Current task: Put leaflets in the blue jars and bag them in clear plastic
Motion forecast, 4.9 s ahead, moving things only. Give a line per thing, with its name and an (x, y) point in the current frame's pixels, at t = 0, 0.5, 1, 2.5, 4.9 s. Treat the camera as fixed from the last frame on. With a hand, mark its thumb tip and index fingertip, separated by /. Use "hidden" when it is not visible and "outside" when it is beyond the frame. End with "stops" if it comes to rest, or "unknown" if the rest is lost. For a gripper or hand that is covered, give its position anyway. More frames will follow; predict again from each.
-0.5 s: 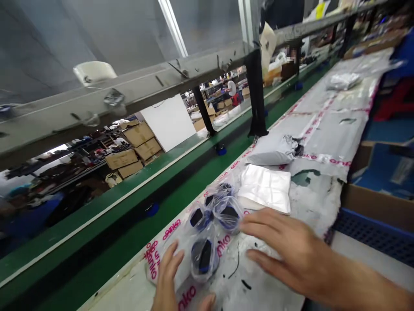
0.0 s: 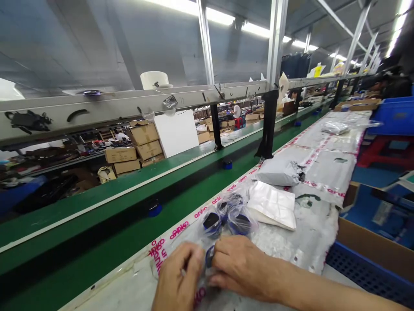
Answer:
bagged blue jar: (211, 258) (217, 263) (211, 251) (181, 262) (331, 303)
bagged blue jar: (211, 223) (209, 228) (207, 232) hidden hidden
left hand: (205, 246)/(205, 257) (207, 228)/(212, 230) (201, 221)/(203, 224) (195, 270)/(183, 243) unknown
right hand: (211, 280)/(216, 267) (204, 253)/(205, 243) (198, 237)/(198, 228) (189, 265)/(194, 227) (321, 271)/(323, 271)

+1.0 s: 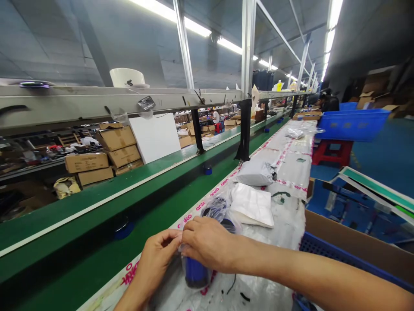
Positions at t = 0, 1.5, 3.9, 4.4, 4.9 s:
bagged blue jar: (196, 270) (162, 291) (306, 293) (312, 263) hidden
left hand: (184, 235)/(187, 238) (178, 298)/(164, 266) unknown
right hand: (181, 255)/(182, 243) (172, 294)/(176, 245) (296, 264)/(297, 263) (334, 239)/(329, 246) (241, 226)/(234, 205)

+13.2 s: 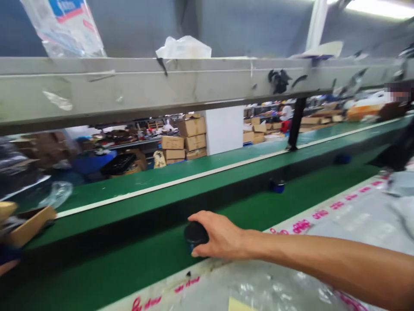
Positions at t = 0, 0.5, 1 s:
blue jar with black lid: (196, 237) outside outside
right hand: (197, 257)/(190, 218) outside outside

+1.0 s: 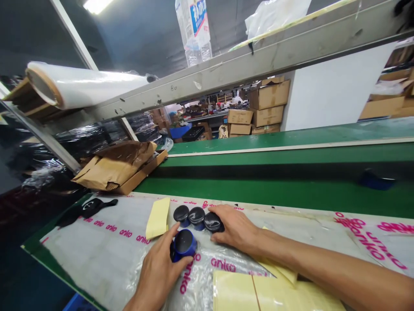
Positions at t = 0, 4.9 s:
blue jar with black lid: (378, 180) outside
blue jar with black lid: (214, 224) (271, 220)
yellow sticker sheet: (282, 270) (307, 273)
left hand: (186, 255)/(180, 225) outside
right hand: (214, 238)/(209, 209) outside

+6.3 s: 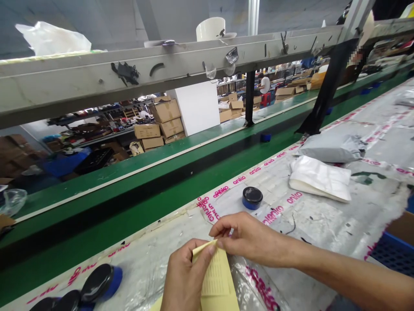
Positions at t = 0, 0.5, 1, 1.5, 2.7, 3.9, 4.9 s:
yellow sticker sheet: (216, 276) (216, 283) (217, 286) (216, 286) (221, 270) hidden hidden
left hand: (218, 242)/(215, 252) (220, 246)/(218, 260) (220, 248)/(220, 255) (214, 243)/(213, 267) (235, 230)/(236, 245) (255, 201)/(242, 171) (257, 202)/(249, 172)
right hand: (220, 242)/(210, 242) (227, 247)/(218, 251) (228, 249)/(218, 253) (228, 240)/(226, 246) (237, 232)/(240, 236) (264, 190)/(262, 193) (266, 193)/(264, 197)

